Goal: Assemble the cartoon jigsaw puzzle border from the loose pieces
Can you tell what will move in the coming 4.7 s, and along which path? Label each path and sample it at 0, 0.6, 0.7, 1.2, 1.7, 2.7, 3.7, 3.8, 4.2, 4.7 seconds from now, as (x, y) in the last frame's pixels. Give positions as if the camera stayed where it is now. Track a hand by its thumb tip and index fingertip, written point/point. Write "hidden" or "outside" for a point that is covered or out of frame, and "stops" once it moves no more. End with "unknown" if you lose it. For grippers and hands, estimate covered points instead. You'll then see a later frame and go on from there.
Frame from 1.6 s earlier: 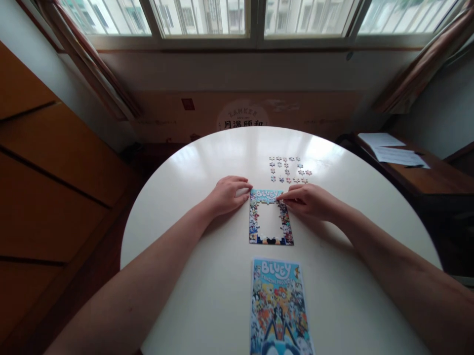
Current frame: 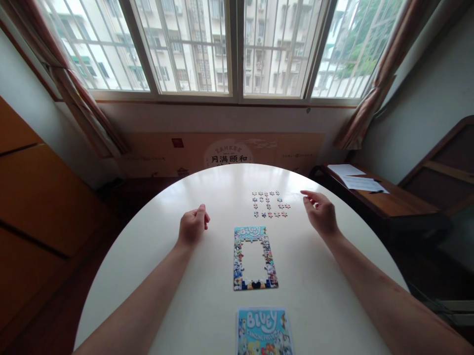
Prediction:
small cartoon jigsaw piece: (254, 193) (254, 193) (254, 193) (254, 193) (252, 201) (243, 229) (248, 235) (248, 236) (252, 236) (244, 247)
left hand: (205, 206)/(209, 222) (204, 204)/(209, 215) (204, 205)/(209, 214) (204, 205)/(209, 213) (204, 206)/(210, 214) (244, 232)/(245, 238) (249, 239)/(250, 245) (249, 239)/(250, 246) (238, 232)/(240, 233) (239, 243)/(243, 244)
right hand: (305, 197)/(300, 192) (288, 193)/(283, 192) (283, 192)/(279, 191) (262, 192)/(264, 189) unknown

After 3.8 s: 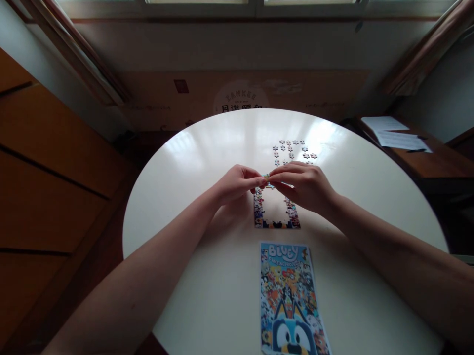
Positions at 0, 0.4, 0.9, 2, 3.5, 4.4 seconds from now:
small cartoon jigsaw piece: (267, 178) (271, 178) (261, 190) (261, 189) (266, 189) (266, 188)
left hand: (269, 181)/(268, 188) (255, 176)/(256, 177) (255, 187)/(259, 188) (255, 188)/(258, 189) (255, 188)/(265, 192) (247, 184)/(263, 191)
right hand: (272, 184)/(266, 186) (276, 182)/(269, 184) (269, 192)/(263, 195) (272, 188)/(262, 190) (276, 188)/(267, 190) (278, 180)/(269, 183)

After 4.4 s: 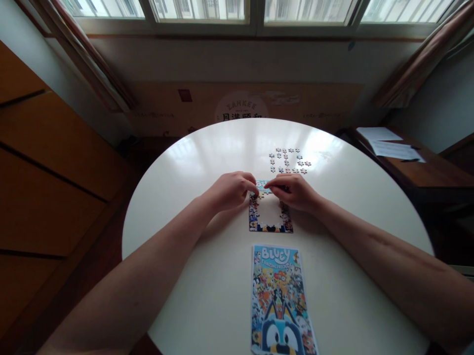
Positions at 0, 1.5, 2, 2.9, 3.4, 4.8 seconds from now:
left hand: (244, 190)/(259, 198) (219, 173)/(222, 172) (217, 172)/(224, 171) (219, 168)/(225, 171) (227, 161)/(227, 173) (222, 166)/(230, 166)
right hand: (273, 187)/(265, 190) (332, 155)/(328, 145) (313, 163)/(307, 159) (316, 162)/(308, 158) (316, 162)/(310, 157) (318, 162)/(312, 157)

